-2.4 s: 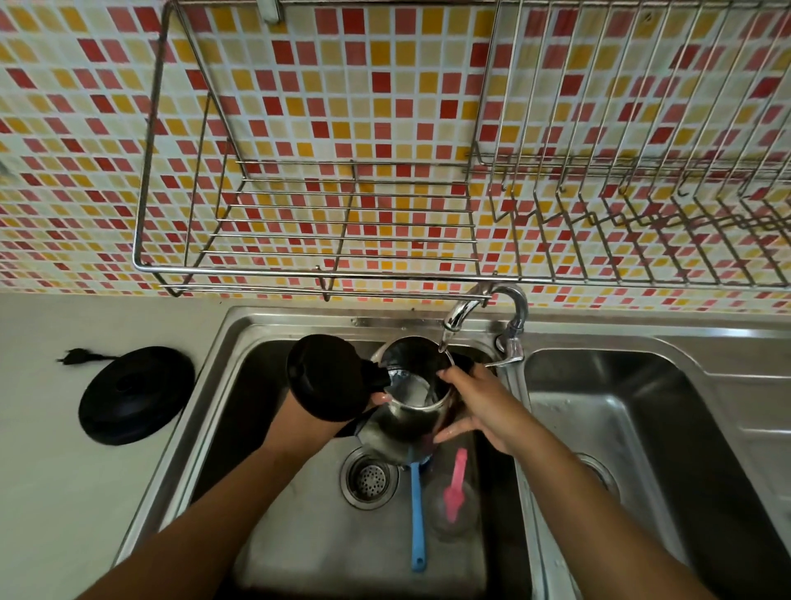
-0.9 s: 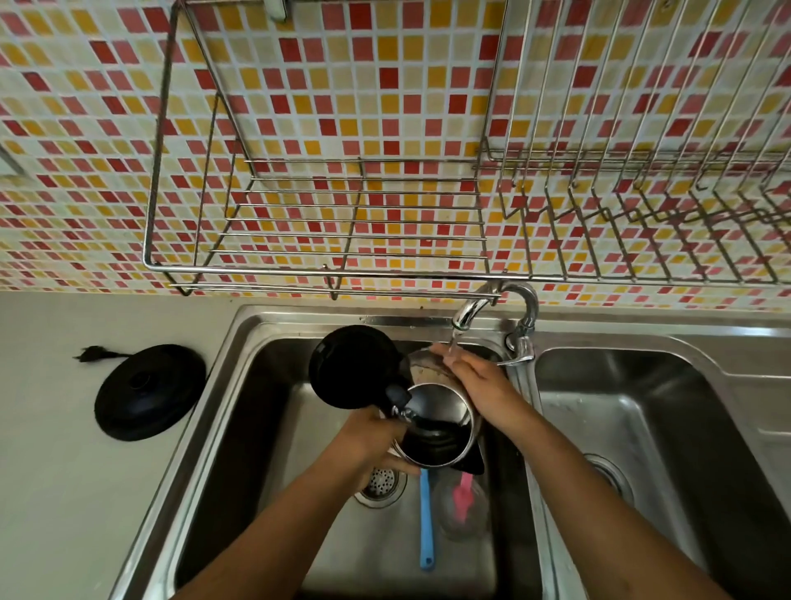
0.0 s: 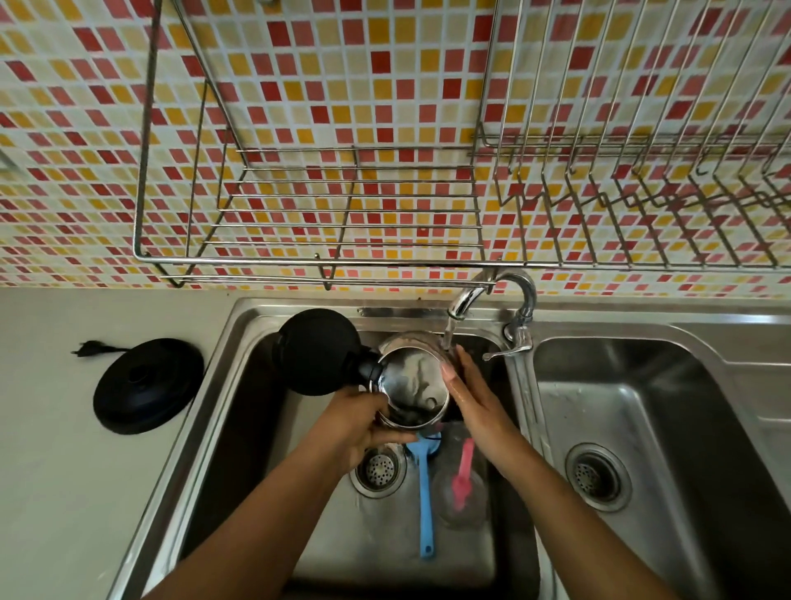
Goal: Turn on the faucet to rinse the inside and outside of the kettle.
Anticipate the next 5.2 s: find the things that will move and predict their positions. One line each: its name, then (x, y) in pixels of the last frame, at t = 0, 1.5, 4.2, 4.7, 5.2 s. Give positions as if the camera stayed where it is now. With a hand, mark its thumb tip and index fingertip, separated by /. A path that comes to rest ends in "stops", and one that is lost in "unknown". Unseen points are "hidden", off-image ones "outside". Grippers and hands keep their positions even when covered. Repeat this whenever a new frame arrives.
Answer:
steel electric kettle with black lid: (408, 381) (397, 379) (337, 485) (314, 580) (298, 564)
left hand: (387, 413)/(388, 390) (373, 339)/(362, 366) (275, 489)/(252, 434) (325, 504)/(310, 459) (394, 486)/(364, 461)
right hand: (436, 370)/(449, 339) (440, 343)/(450, 328) (411, 428)/(412, 425) (446, 441)/(441, 415) (510, 509)/(535, 462)

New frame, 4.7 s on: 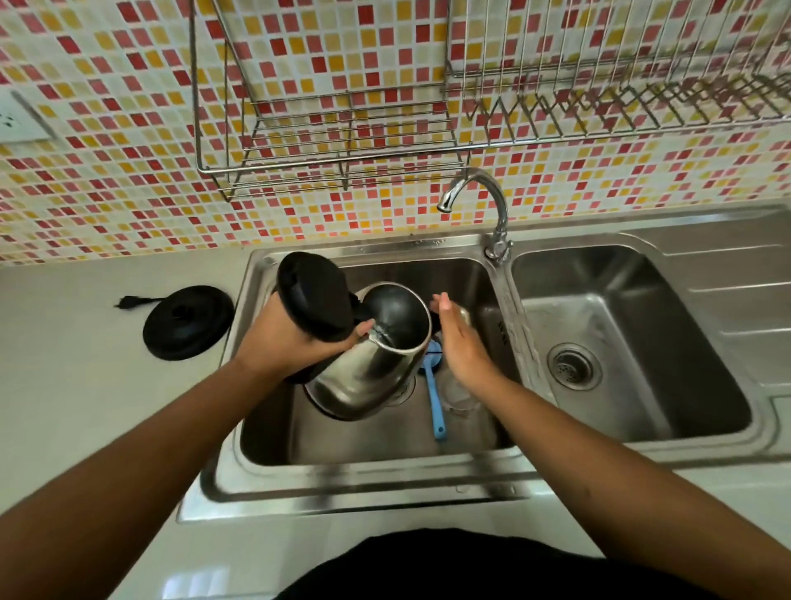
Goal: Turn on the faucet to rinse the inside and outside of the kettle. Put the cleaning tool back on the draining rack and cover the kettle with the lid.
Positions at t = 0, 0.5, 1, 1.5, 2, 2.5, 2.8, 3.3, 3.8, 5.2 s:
steel electric kettle with black lid: (367, 355) (379, 361) (374, 365) (375, 345) (386, 357) (360, 351) (332, 378) (294, 394) (306, 376) (306, 376)
blue dish brush: (433, 384) (433, 384) (433, 384) (433, 384) (433, 384) (433, 384) (433, 384) (433, 384) (433, 384) (407, 357)
clear spray bottle with pink nozzle: (459, 386) (459, 386) (459, 386) (459, 386) (459, 386) (459, 386) (459, 386) (459, 386) (459, 386) (455, 332)
left hand: (364, 331)/(350, 301) (411, 331)/(387, 315) (422, 350)/(400, 327) (422, 335)/(406, 310) (422, 324)/(401, 308) (346, 335)/(335, 311) (318, 384)/(305, 385) (310, 411)/(286, 413) (307, 360)/(293, 367) (406, 379)/(408, 391)
right hand: (446, 301)/(440, 299) (501, 370)/(518, 338) (498, 368)/(521, 336) (494, 369)/(522, 337) (493, 373)/(518, 339) (400, 312)/(389, 322) (362, 332)/(363, 344) (371, 342)/(347, 364) (406, 331)/(401, 329) (454, 307)/(456, 304)

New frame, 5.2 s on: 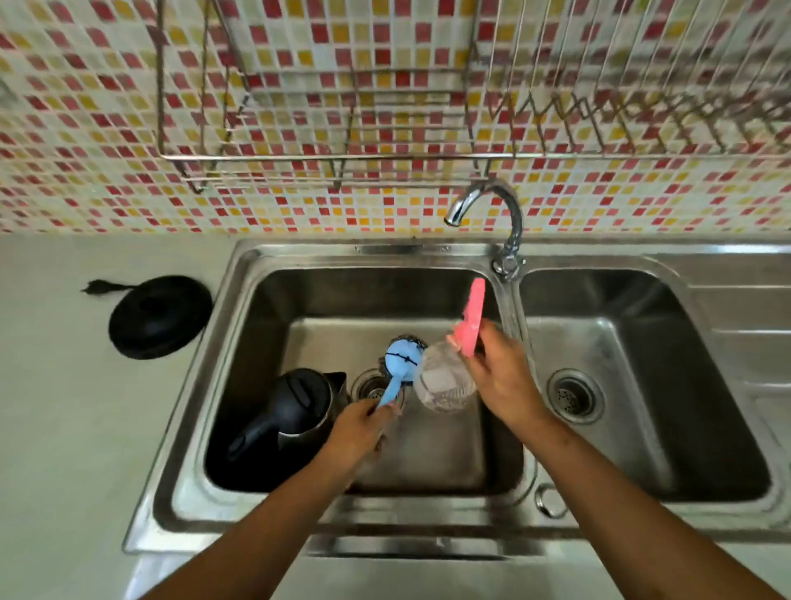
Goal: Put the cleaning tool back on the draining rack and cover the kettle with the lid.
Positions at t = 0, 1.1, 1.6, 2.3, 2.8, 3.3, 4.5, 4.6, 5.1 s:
steel electric kettle with black lid: (297, 421) (297, 421) (297, 421) (297, 421) (297, 421) (288, 426) outside outside outside
blue dish brush: (395, 377) (291, 85) (302, 103) (294, 115) (291, 125) stops
clear spray bottle with pink nozzle: (451, 362) (402, 40) (401, 64) (402, 65) (404, 52) stops
left hand: (391, 404)/(393, 419) (288, 95)/(285, 120) (296, 116)/(292, 150) (289, 115)/(280, 144) (170, 153)/(184, 139) (270, 453)/(258, 393) outside outside outside
right hand: (453, 336)/(455, 329) outside outside (390, 15)/outside (348, 114)/(329, 58) (320, 375)/(343, 369) (67, 193)/(109, 201) (58, 194)/(100, 198) (54, 193)/(84, 204)

